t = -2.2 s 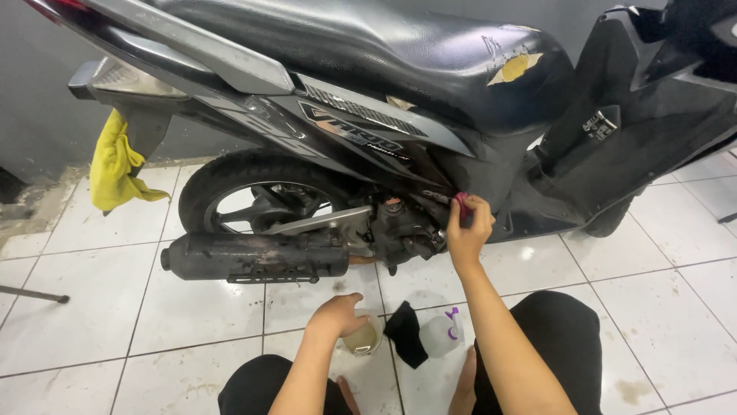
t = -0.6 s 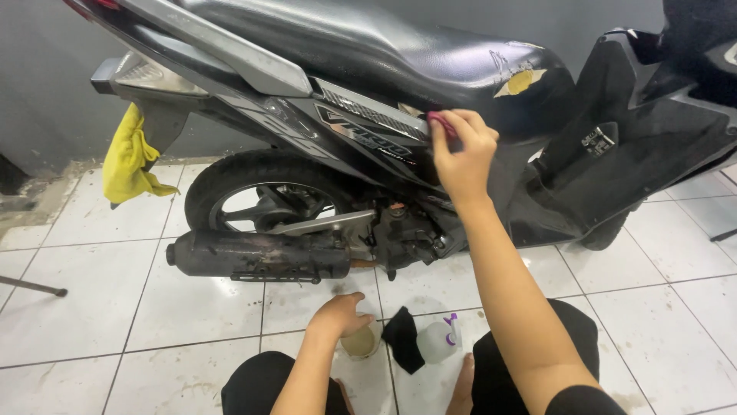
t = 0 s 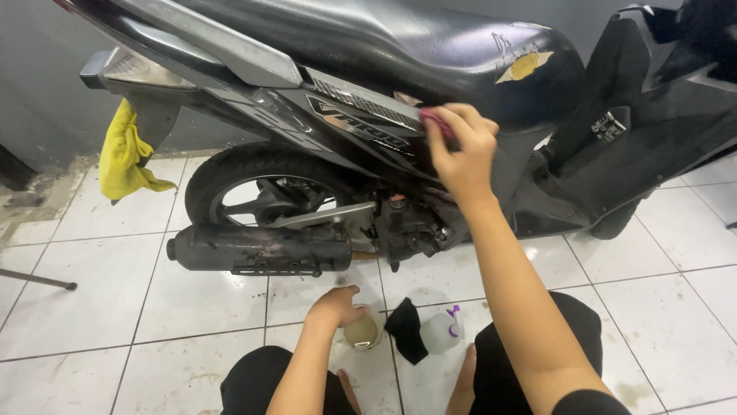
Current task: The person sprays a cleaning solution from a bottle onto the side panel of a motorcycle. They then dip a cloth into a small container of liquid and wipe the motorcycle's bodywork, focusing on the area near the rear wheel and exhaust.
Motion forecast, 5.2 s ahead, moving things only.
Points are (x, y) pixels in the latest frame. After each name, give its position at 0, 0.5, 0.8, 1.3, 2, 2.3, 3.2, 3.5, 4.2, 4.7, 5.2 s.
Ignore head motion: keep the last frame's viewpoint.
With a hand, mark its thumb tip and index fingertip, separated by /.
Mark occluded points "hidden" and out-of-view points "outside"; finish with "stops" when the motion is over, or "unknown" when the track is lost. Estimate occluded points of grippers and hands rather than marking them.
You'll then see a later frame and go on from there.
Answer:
small pink cloth: (435, 121) (356, 84) (352, 90) (448, 142) (463, 142) (415, 108) (323, 79) (428, 124) (354, 98) (415, 117) (426, 114)
right hand: (424, 117)/(426, 112) (343, 83)/(344, 74) (338, 90)/(340, 81) (439, 134)/(445, 129) (458, 138)/(460, 133) (404, 101)/(404, 95) (315, 76)/(309, 74) (418, 121)/(421, 114) (344, 96)/(344, 87) (402, 113)/(405, 105) (416, 110)/(416, 105)

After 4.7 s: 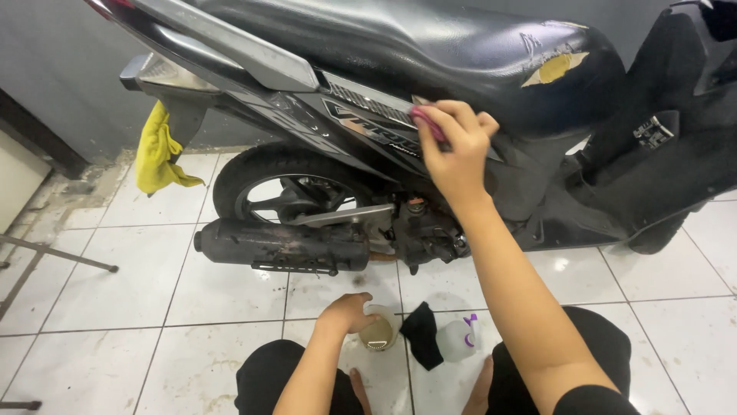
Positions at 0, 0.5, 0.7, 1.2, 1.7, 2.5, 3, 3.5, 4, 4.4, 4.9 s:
small pink cloth: (426, 122) (437, 119) (446, 124) (371, 110) (388, 101) (339, 88) (409, 118) (389, 115) (420, 135) (376, 108) (407, 128)
left hand: (376, 318)/(369, 299) (375, 321)/(366, 298) (375, 320)/(369, 296) (376, 317)/(369, 303) (389, 298)/(382, 281) (368, 314)/(360, 304) (370, 316)/(364, 303) (362, 319)/(357, 304) (373, 315)/(367, 301) (360, 320)/(354, 308) (368, 317)/(363, 301)
right hand: (413, 117)/(416, 110) (428, 114)/(427, 110) (437, 119)/(435, 113) (360, 110)/(360, 102) (380, 101)/(375, 98) (335, 88)/(324, 88) (404, 121)/(396, 112) (383, 116)/(374, 108) (415, 134)/(409, 126) (368, 110)/(363, 100) (400, 127)/(395, 116)

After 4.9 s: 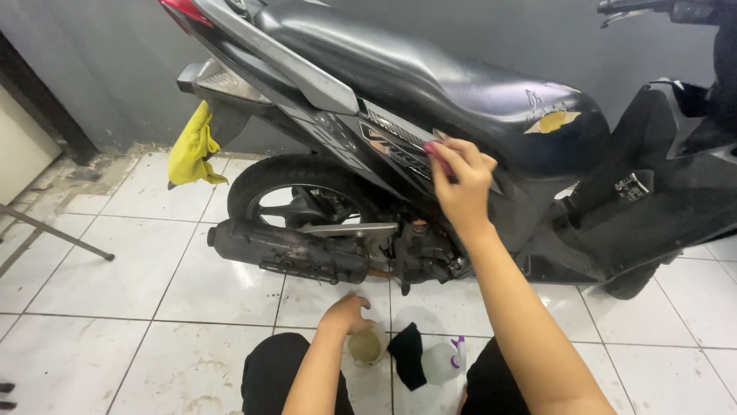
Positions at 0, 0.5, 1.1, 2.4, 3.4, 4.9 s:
small pink cloth: (438, 156) (479, 171) (365, 126) (326, 138) (367, 174) (434, 210)
left hand: (372, 324)/(367, 309) (367, 327)/(363, 312) (364, 331)/(361, 316) (364, 333)/(361, 316) (366, 331)/(364, 314) (368, 338)/(367, 316)
right hand: (431, 154)/(430, 145) (472, 167)/(473, 161) (366, 134)/(359, 129) (329, 140)/(325, 138) (371, 175)/(365, 172) (436, 211)/(431, 207)

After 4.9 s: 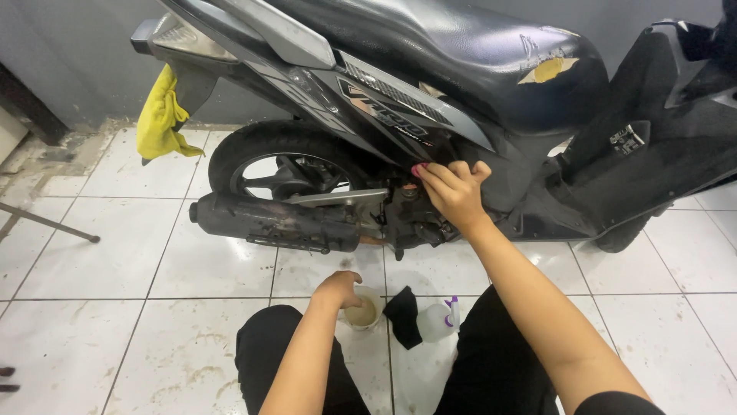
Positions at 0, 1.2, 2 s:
small pink cloth: (420, 171) (415, 156) (395, 149)
right hand: (422, 172)/(416, 167) (411, 162)/(411, 151) (400, 154)/(394, 147)

